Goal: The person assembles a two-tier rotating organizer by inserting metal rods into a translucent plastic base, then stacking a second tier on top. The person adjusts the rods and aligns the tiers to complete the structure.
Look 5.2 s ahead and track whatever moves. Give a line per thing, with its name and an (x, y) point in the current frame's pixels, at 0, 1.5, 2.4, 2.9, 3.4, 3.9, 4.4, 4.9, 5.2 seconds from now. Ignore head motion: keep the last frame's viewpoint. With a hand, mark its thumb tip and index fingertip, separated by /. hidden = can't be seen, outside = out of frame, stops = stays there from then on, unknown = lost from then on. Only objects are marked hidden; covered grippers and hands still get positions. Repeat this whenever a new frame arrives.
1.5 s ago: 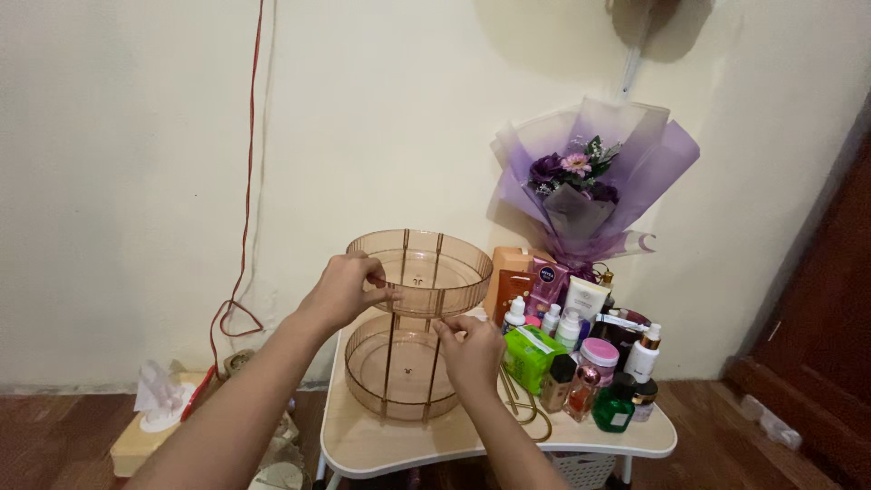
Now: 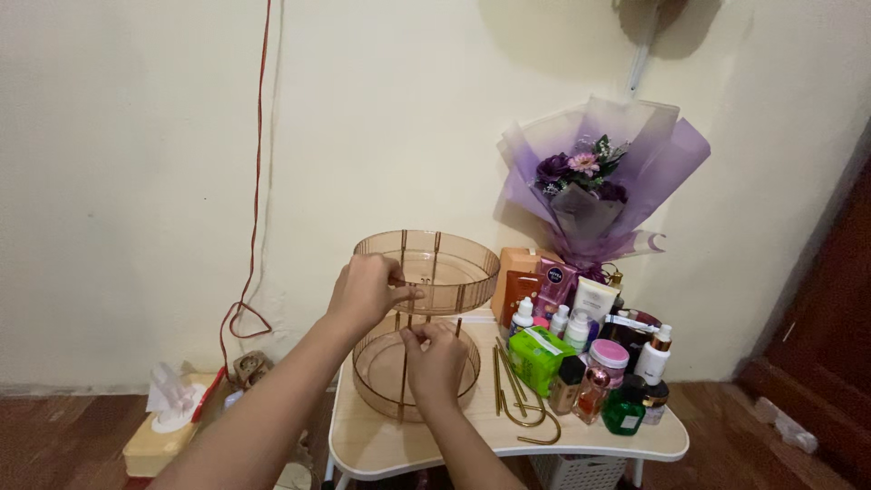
straight gold metal rod: (456, 340) (446, 373) (444, 370) (450, 370) (446, 370) stops
left hand: (421, 295)/(397, 285) (446, 303)/(422, 305) (449, 299)/(417, 299) (448, 305)/(442, 306) (441, 306)/(432, 308) (439, 302)/(434, 306) (412, 318)/(393, 258) (448, 327)/(420, 311) (447, 328)/(416, 309)
right hand: (406, 331)/(413, 332) (449, 334)/(458, 334) (449, 331)/(456, 331) (452, 328)/(459, 326) (450, 327)/(456, 327) (451, 326)/(457, 329) (468, 322)/(462, 277) (451, 328)/(445, 296) (450, 327)/(441, 293)

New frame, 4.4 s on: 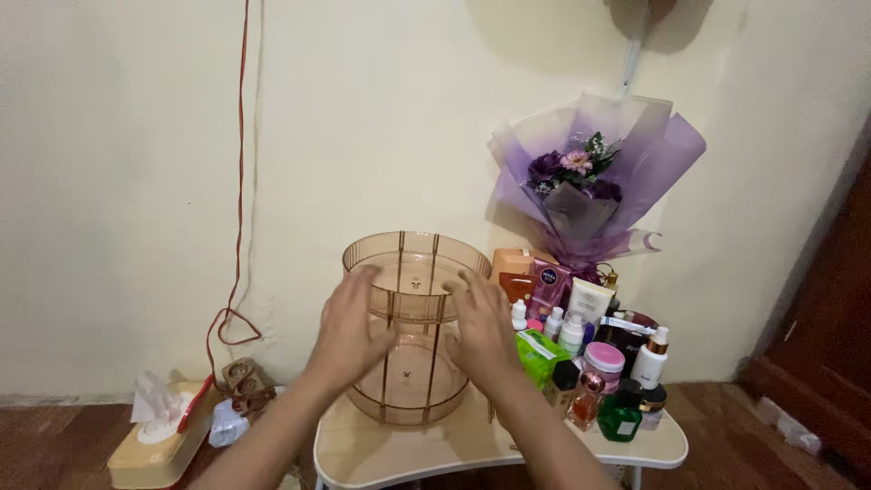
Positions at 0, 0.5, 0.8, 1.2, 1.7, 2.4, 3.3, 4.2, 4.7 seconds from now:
straight gold metal rod: (384, 377) (384, 377) (384, 377) (426, 360) (472, 342) (487, 345) hidden hidden (439, 298)
straight gold metal rod: (431, 373) (431, 373) (431, 373) (419, 375) (459, 316) hidden hidden hidden hidden
straight gold metal rod: (399, 272) (399, 272) (399, 272) (398, 267) (381, 288) (358, 316) (342, 302) (348, 351) (378, 360)
straight gold metal rod: (433, 274) (433, 274) (433, 274) (432, 263) (410, 262) (383, 261) hidden (335, 319) (353, 295)
left hand: (397, 329)/(376, 267) (435, 337)/(406, 321) (434, 338)/(401, 319) (439, 333)/(393, 309) (414, 334)/(405, 286) (445, 312)/(438, 315) (423, 274)/(424, 267) (332, 306)/(325, 292) (392, 310)/(386, 310)
right hand: (455, 331)/(449, 285) (439, 337)/(433, 304) (438, 336)/(429, 300) (441, 335)/(433, 282) (494, 318)/(496, 307) (470, 323)/(469, 324) (451, 317)/(460, 270) (429, 301)/(408, 285) (454, 306)/(435, 278)

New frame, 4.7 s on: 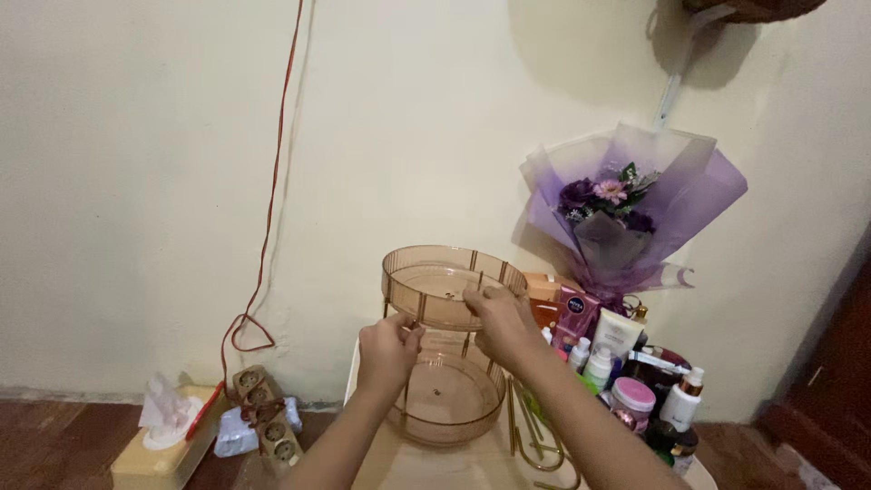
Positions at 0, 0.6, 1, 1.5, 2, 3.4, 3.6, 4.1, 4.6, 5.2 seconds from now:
translucent amber round tray: (453, 287) (460, 291) (462, 293) (459, 288) (459, 290) (464, 288) (462, 282) (454, 292) (467, 282) (469, 275)
straight gold metal rod: (471, 321) (481, 316) (488, 303) (470, 291) (447, 332) stops
straight gold metal rod: hidden hidden hidden (501, 293) (462, 307) stops
straight gold metal rod: (408, 381) (415, 383) (412, 383) (432, 382) (497, 388) stops
straight gold metal rod: (384, 312) (392, 316) (392, 317) (401, 336) (403, 358) (452, 390) stops
left hand: (423, 330)/(415, 329) (432, 339)/(424, 349) (431, 338)/(420, 344) (408, 323)/(401, 323) (406, 327)/(408, 320) (399, 325)/(390, 285) (402, 314)/(416, 271) (428, 324)/(427, 304) (433, 329)/(433, 307) (439, 322)/(437, 309)
right hand: (485, 331)/(468, 301) (489, 340)/(477, 314) (487, 344)/(472, 313) (470, 330)/(452, 302) (478, 329)/(457, 309) (485, 339)/(481, 311) (478, 335)/(472, 305) (505, 333)/(507, 290) (511, 322)/(513, 309) (515, 321)/(514, 307)

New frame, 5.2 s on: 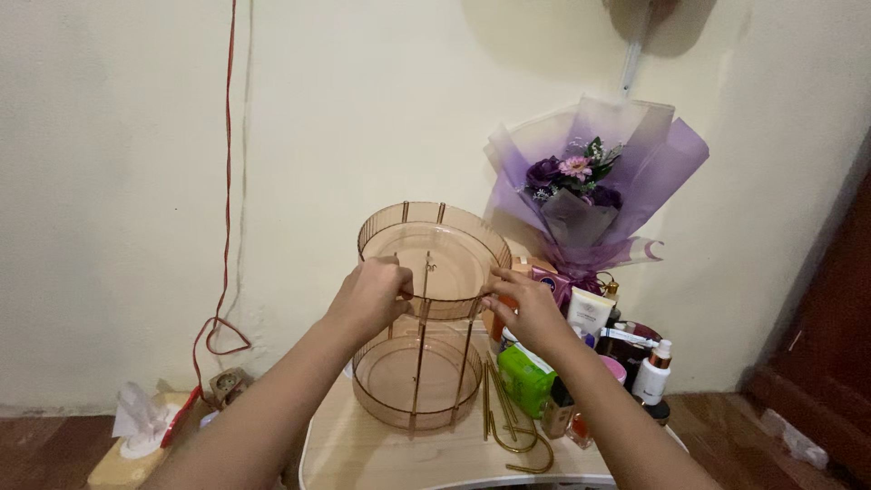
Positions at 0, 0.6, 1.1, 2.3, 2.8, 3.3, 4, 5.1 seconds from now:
translucent amber round tray: (434, 260) (432, 267) (427, 269) (422, 275) (419, 280) (417, 280) (423, 286) (426, 287)
straight gold metal rod: (391, 324) (391, 324) (391, 324) (391, 324) (391, 324) (372, 268) hidden hidden
straight gold metal rod: (423, 294) (423, 294) (423, 294) (423, 294) (423, 294) (405, 264) hidden (436, 385)
straight gold metal rod: (461, 370) (461, 370) (461, 370) (461, 370) (461, 370) (472, 356) hidden (400, 282)
straight gold metal rod: (416, 377) (416, 377) (416, 377) (416, 377) (416, 377) (431, 376) hidden (437, 283)
left hand: (406, 310)/(403, 297) (400, 312)/(399, 301) (399, 311)/(398, 299) (405, 322)/(399, 307) (402, 322)/(401, 309) (414, 321)/(412, 310) (364, 337)/(357, 297) (442, 362)/(394, 294)
right hand: (485, 303)/(484, 290) (481, 306)/(482, 293) (480, 304)/(481, 292) (477, 319)/(477, 290) (476, 317)/(476, 288) (476, 336)/(465, 295) (438, 338)/(442, 276) (460, 340)/(442, 307)

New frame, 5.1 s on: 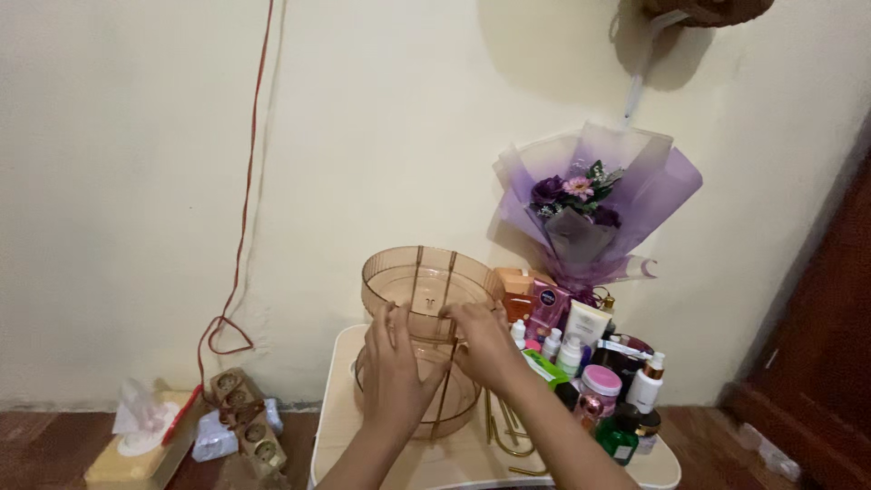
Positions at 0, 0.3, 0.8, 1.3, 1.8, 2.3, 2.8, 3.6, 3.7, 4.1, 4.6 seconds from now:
left hand: (448, 363)/(404, 297) (465, 354)/(419, 300) (464, 358)/(390, 290) (453, 369)/(371, 314) (453, 366)/(370, 317) (456, 359)/(368, 320) stops
right hand: (463, 344)/(447, 312) (448, 328)/(456, 318) (448, 316)/(454, 311) (448, 315)/(455, 311) (450, 318)/(454, 314) (444, 324)/(448, 321) (448, 311)/(454, 310) stops

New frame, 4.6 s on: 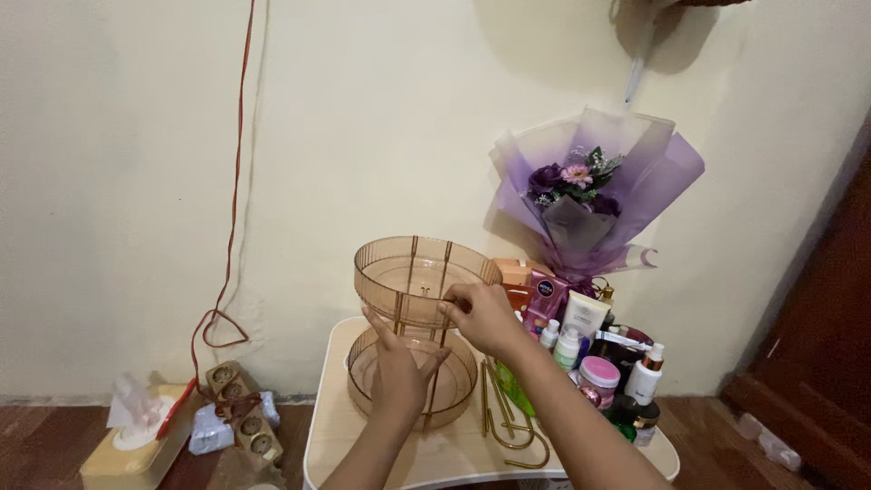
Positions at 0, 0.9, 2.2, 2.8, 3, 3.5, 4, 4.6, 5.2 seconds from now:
straight gold metal rod: (396, 335) (394, 346) (399, 381) hidden hidden hidden hidden hidden hidden
left hand: (448, 351)/(361, 308) (423, 344)/(356, 308) (379, 336)/(409, 296) (325, 322)/(327, 267) (342, 325)/(346, 272) (391, 328)/(418, 286) (385, 327)/(412, 291) (365, 313)/(393, 284) (392, 315)/(405, 282)
right hand: (439, 308)/(447, 304) (442, 308)/(449, 304) (482, 354)/(462, 296) (517, 348)/(507, 291) (529, 346)/(519, 298) (478, 344)/(470, 294) (477, 332)/(456, 296) (463, 353)/(446, 294) (525, 339)/(512, 284)

